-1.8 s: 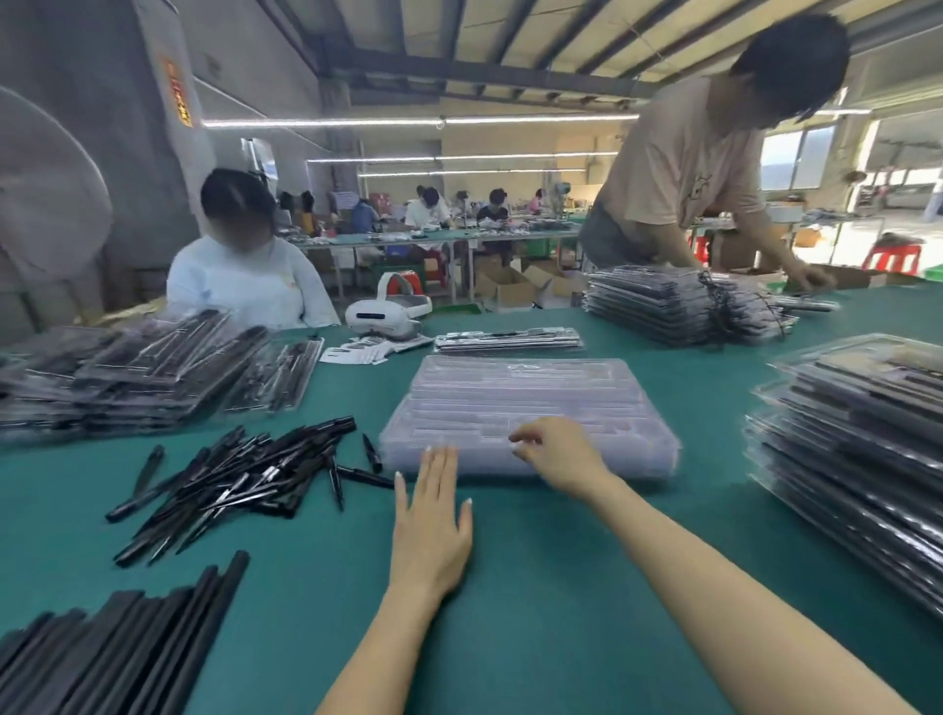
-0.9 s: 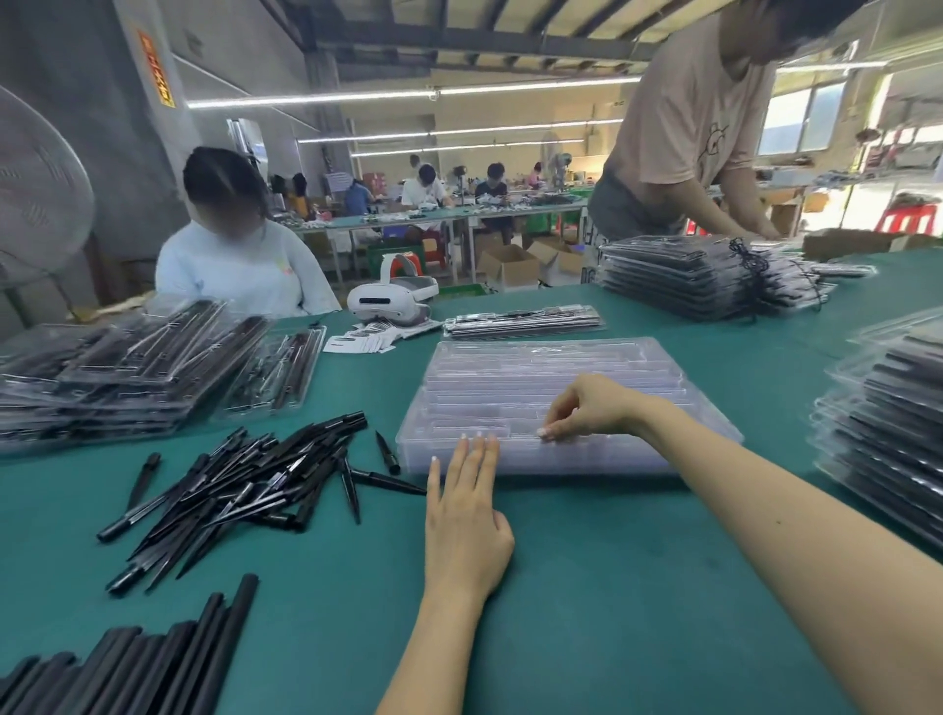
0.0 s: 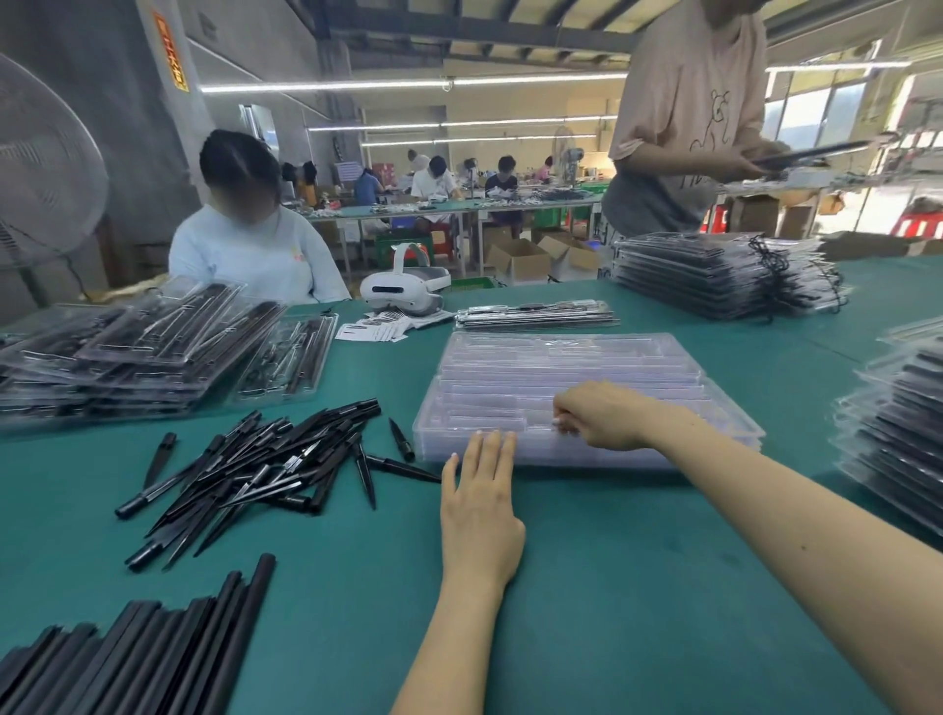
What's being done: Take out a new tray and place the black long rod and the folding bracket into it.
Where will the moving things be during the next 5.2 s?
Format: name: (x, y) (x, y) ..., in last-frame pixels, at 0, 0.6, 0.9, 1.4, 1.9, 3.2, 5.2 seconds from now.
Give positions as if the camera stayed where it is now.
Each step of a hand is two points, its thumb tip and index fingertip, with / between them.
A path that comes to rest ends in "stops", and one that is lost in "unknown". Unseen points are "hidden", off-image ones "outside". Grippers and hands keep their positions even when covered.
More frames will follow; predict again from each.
right hand: (562, 421)/(570, 427) (507, 421)/(514, 429) (511, 422)/(516, 431) (510, 417)/(516, 432) (511, 417)/(522, 430) (525, 413)/(519, 402) unknown

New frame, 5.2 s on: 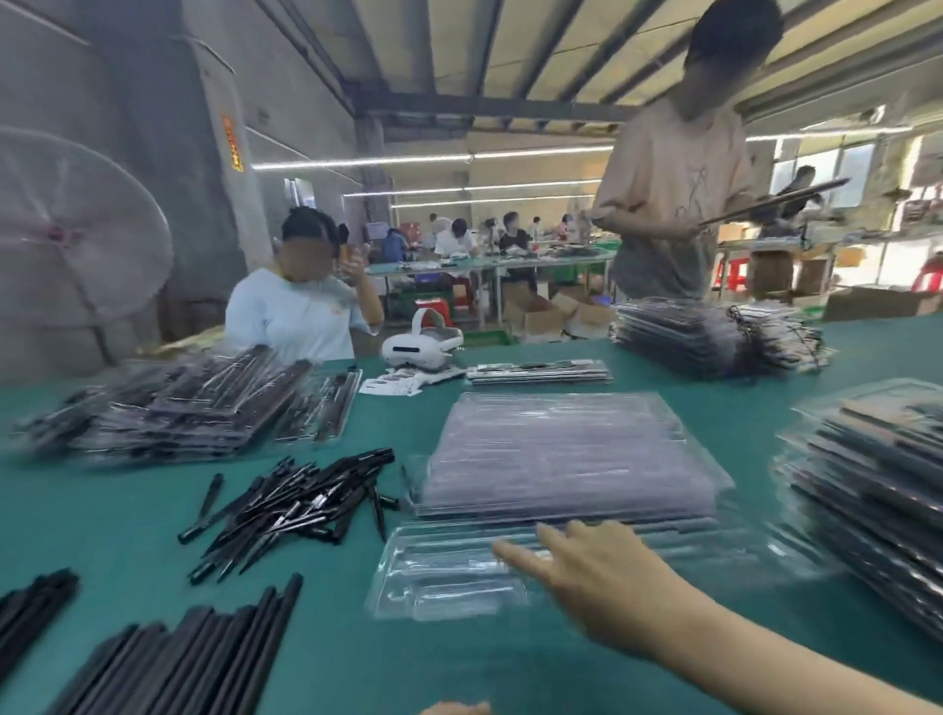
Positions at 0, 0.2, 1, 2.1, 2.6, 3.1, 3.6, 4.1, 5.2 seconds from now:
clear plastic clamshell tray: hidden (586, 690) outside outside stops
long black rod: (270, 649) (270, 649) outside (541, 597) (570, 657) (581, 686) (580, 685) (564, 686) (555, 688)

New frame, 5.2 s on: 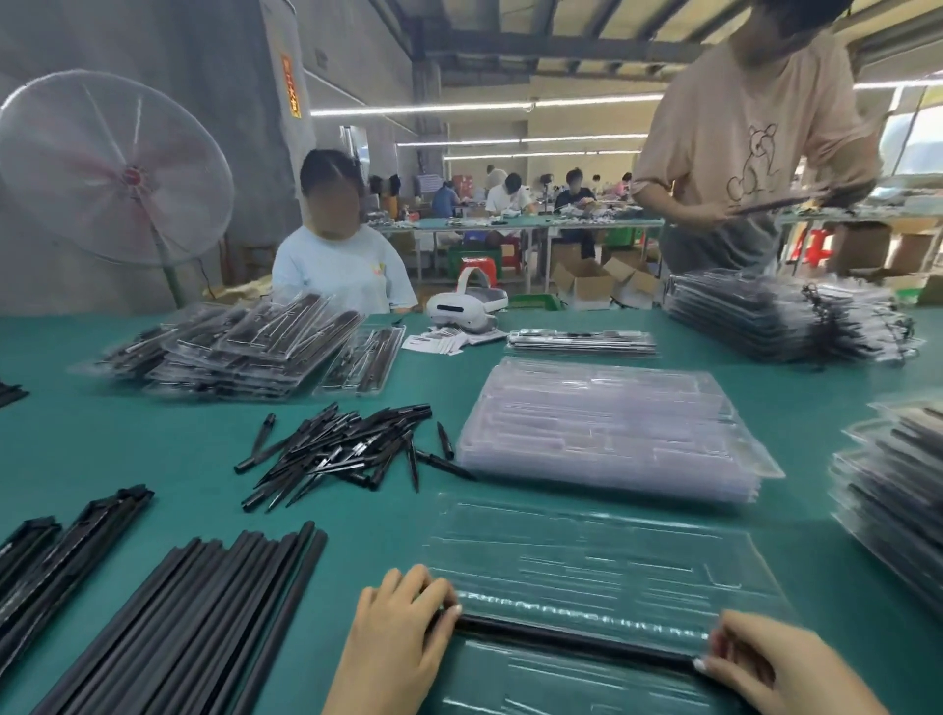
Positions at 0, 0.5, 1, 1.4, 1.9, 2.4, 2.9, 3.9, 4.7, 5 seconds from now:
long black rod: (578, 644) (573, 650) (554, 641) (560, 653) (561, 672) stops
short black pointed stake: hidden hidden (387, 464) (400, 486) (643, 636) (655, 654) (551, 586) outside outside outside
left hand: (466, 607)/(462, 623) (466, 601)/(459, 605) (392, 488)/(388, 470) (392, 503)/(388, 506) (600, 637)/(613, 623) (615, 650)/(633, 636) (571, 594)/(565, 570) (628, 700)/(627, 671) outside (601, 695)/(665, 671)
right hand: (684, 668)/(702, 650) (669, 667)/(678, 659) (658, 644)/(681, 650) (664, 649)/(686, 660) (679, 643)/(694, 663) (706, 631)/(701, 652) (698, 633)/(692, 645) (699, 636)/(696, 646) stops

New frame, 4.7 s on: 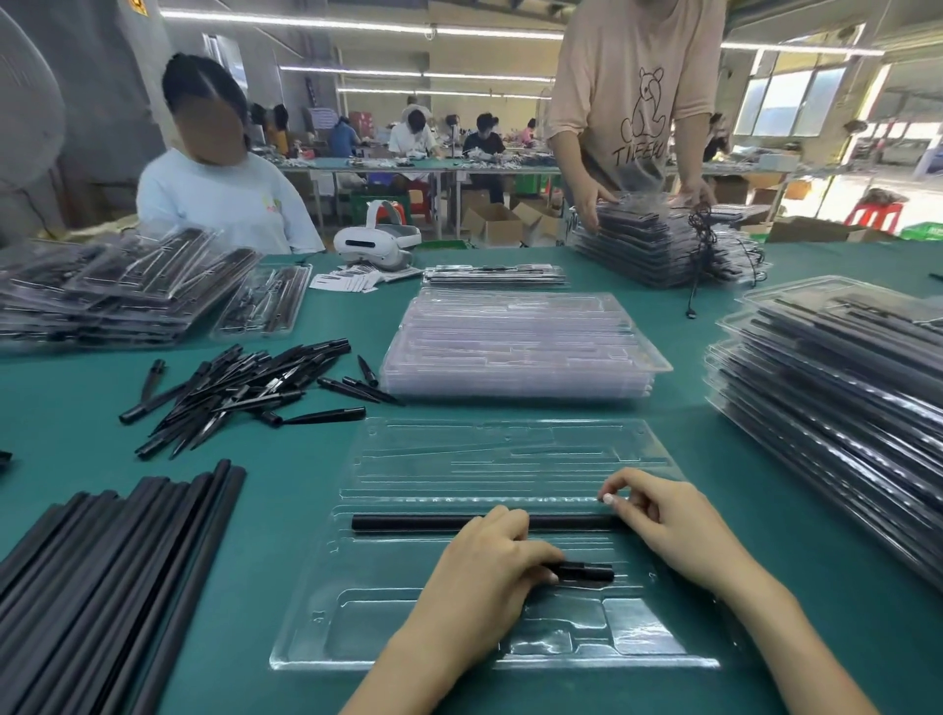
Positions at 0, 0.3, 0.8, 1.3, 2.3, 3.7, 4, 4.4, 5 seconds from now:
short black pointed stake: (560, 570) (575, 571) (586, 573) (591, 573) stops
left hand: (560, 578)/(575, 565) (529, 556)/(581, 527) (532, 586)/(569, 577) (573, 583)/(595, 546) (234, 565)/(263, 539) outside outside outside outside
right hand: (608, 503)/(606, 509) (607, 504)/(606, 511) (603, 506)/(604, 510) (604, 507)/(605, 509) (272, 641)/(246, 590) (171, 690)/(142, 643) (148, 670)/(120, 616) outside (296, 693)/outside

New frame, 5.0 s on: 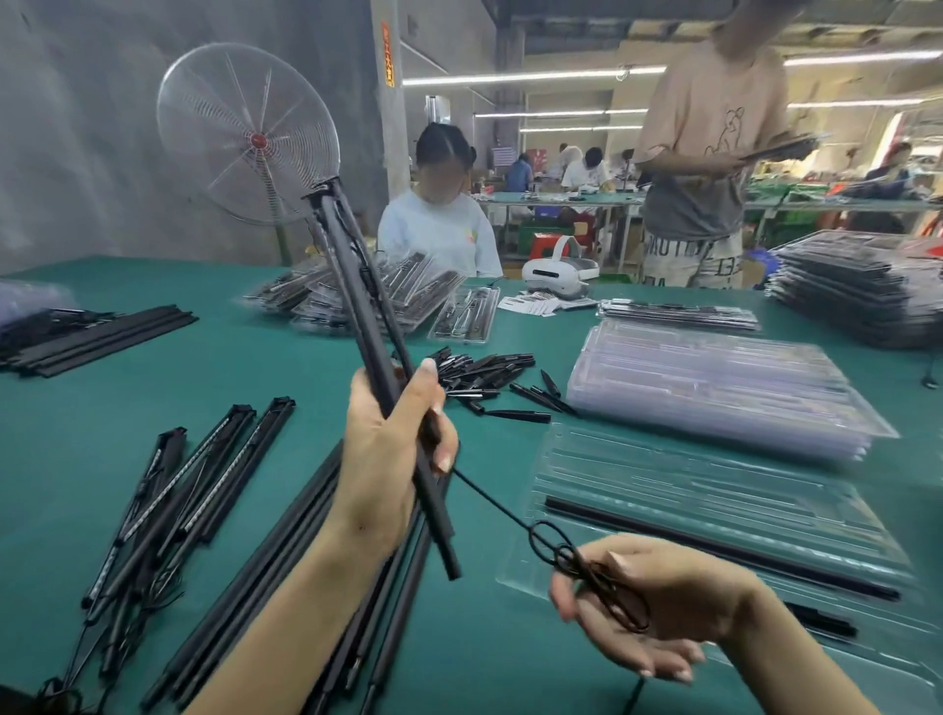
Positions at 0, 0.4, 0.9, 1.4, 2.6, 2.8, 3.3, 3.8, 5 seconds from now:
black folding bracket with cord: (386, 376) (549, 380) (637, 451) (668, 515) (684, 512) (688, 509) (709, 519) (708, 518) (702, 554)
left hand: (429, 363)/(411, 384) (573, 372)/(543, 381) (663, 458)/(636, 442) (601, 446)/(588, 427) (616, 488)/(610, 474) (623, 485)/(612, 470) (661, 494)/(672, 478) (612, 460)/(601, 486) (571, 488)/(547, 447)
right hand: (585, 565)/(542, 611) (732, 627)/(736, 708) (913, 407)/(877, 431) outside (931, 549)/(915, 559) (856, 570)/(849, 555) (837, 601)/(829, 585) (820, 615)/(843, 618) (821, 597)/(804, 574)

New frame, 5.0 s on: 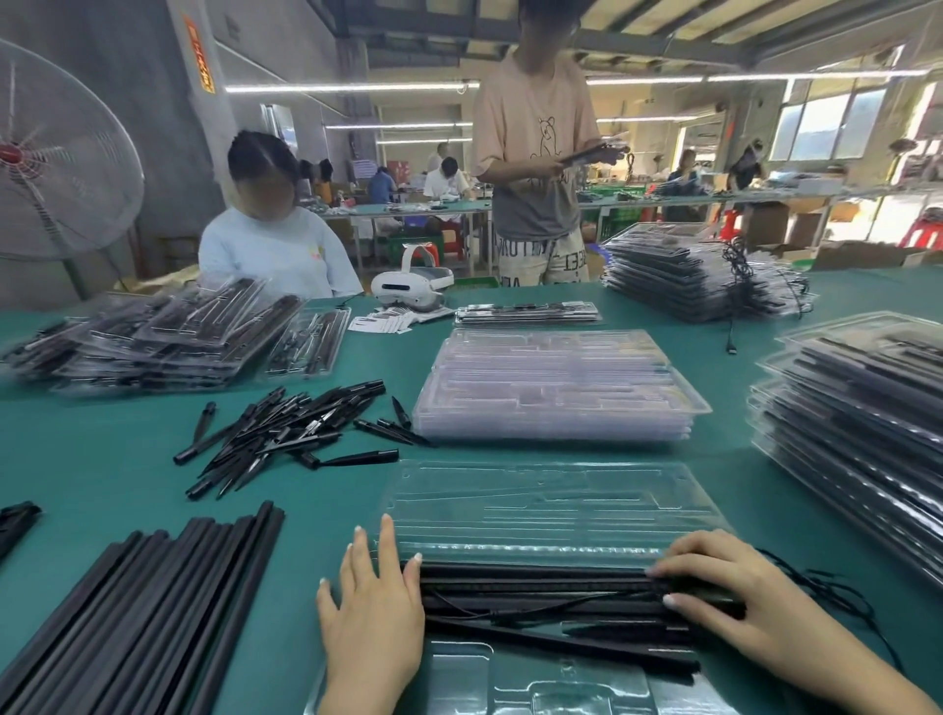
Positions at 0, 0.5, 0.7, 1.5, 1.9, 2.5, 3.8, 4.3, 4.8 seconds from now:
clear plastic clamshell tray: (545, 590) (545, 590) (545, 590) (545, 590) (545, 590) (499, 575) (472, 571) stops
black folding bracket with cord: (538, 615) (537, 619) (541, 613) (541, 611) (543, 617) (479, 595) (464, 595) stops
left hand: (409, 548)/(379, 501) (492, 554)/(481, 491) (508, 575)/(523, 529) (512, 577)/(526, 529) (512, 575)/(524, 525) (451, 562)/(461, 513) (530, 610)/(543, 554) unknown
right hand: (667, 608)/(649, 586) (671, 583)/(647, 564) (690, 593)/(689, 584) (710, 630)/(779, 640) (700, 636)/(757, 630) (623, 558)/(680, 576) (730, 635)/(739, 577) (719, 546)/(716, 528) (726, 561)/(727, 540)

